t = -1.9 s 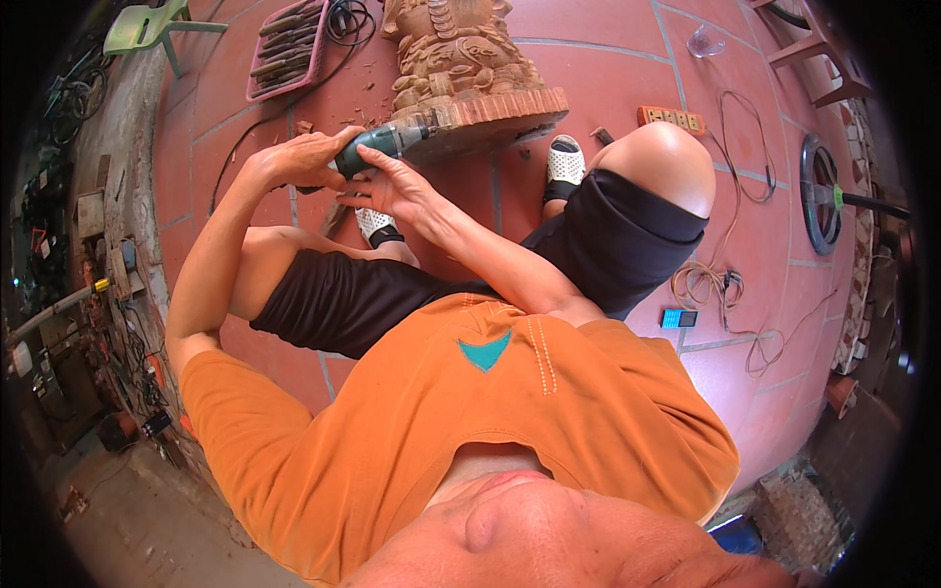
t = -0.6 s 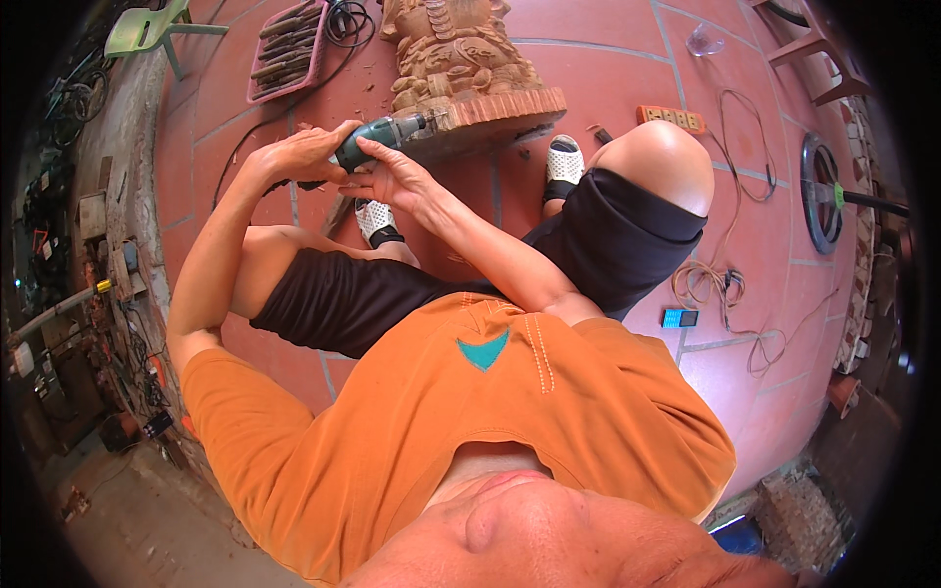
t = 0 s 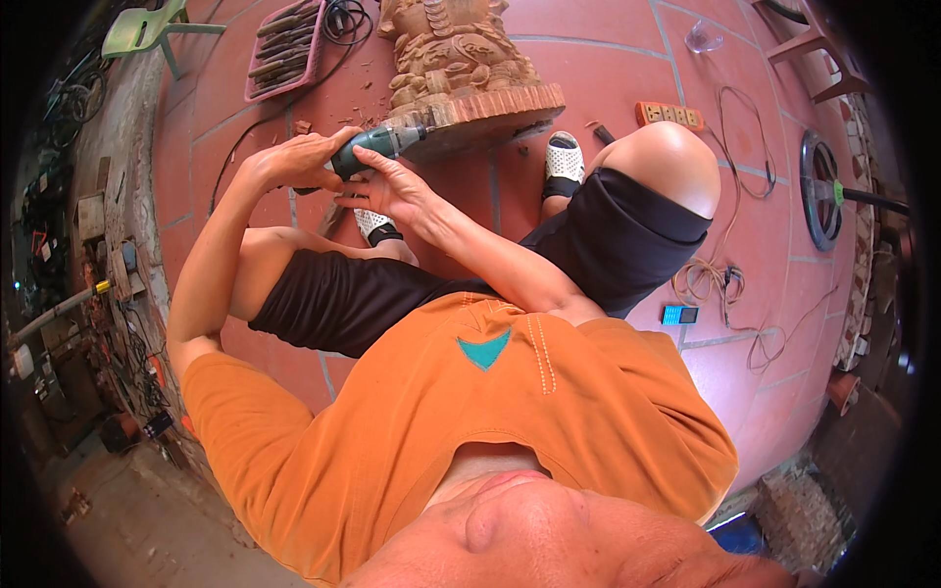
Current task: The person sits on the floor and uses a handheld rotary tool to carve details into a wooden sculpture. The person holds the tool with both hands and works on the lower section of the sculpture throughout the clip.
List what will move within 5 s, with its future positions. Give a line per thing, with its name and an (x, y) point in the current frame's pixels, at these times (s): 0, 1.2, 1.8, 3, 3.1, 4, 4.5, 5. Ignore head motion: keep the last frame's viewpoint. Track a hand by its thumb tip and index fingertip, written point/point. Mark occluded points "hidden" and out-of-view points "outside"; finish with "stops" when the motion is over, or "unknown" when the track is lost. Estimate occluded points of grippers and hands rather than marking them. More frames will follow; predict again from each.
green handheld rotary tool: (368, 148) (383, 138) (382, 134) (382, 131) (382, 129) (381, 132) (385, 134) (383, 127)
left hand: (336, 188)/(359, 134) (349, 177)/(376, 123) (349, 172)/(374, 117) stops
right hand: (358, 150)/(348, 151) (372, 141)/(363, 140) (371, 135)/(359, 137) (371, 133)/(358, 132) (371, 132)/(358, 131) (371, 132)/(361, 133) (373, 134)/(361, 136) (373, 128)/(360, 128)

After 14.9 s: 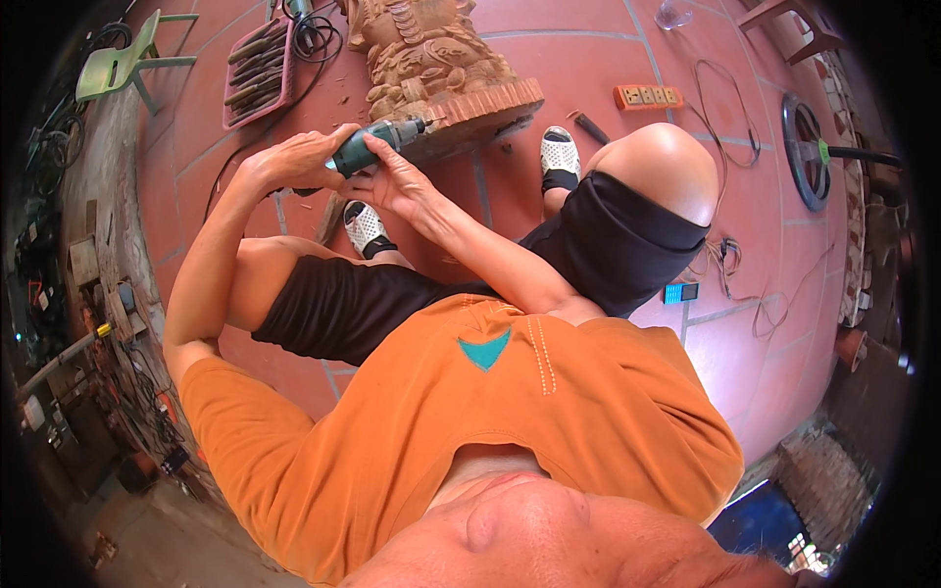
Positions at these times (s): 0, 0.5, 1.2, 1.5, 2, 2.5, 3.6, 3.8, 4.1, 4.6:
right hand: (369, 137)/(351, 146) (377, 138)/(359, 143) (382, 130)/(367, 139) (382, 130)/(366, 139) (379, 123)/(364, 130) (380, 120)/(363, 129) (381, 130)/(366, 139) stops

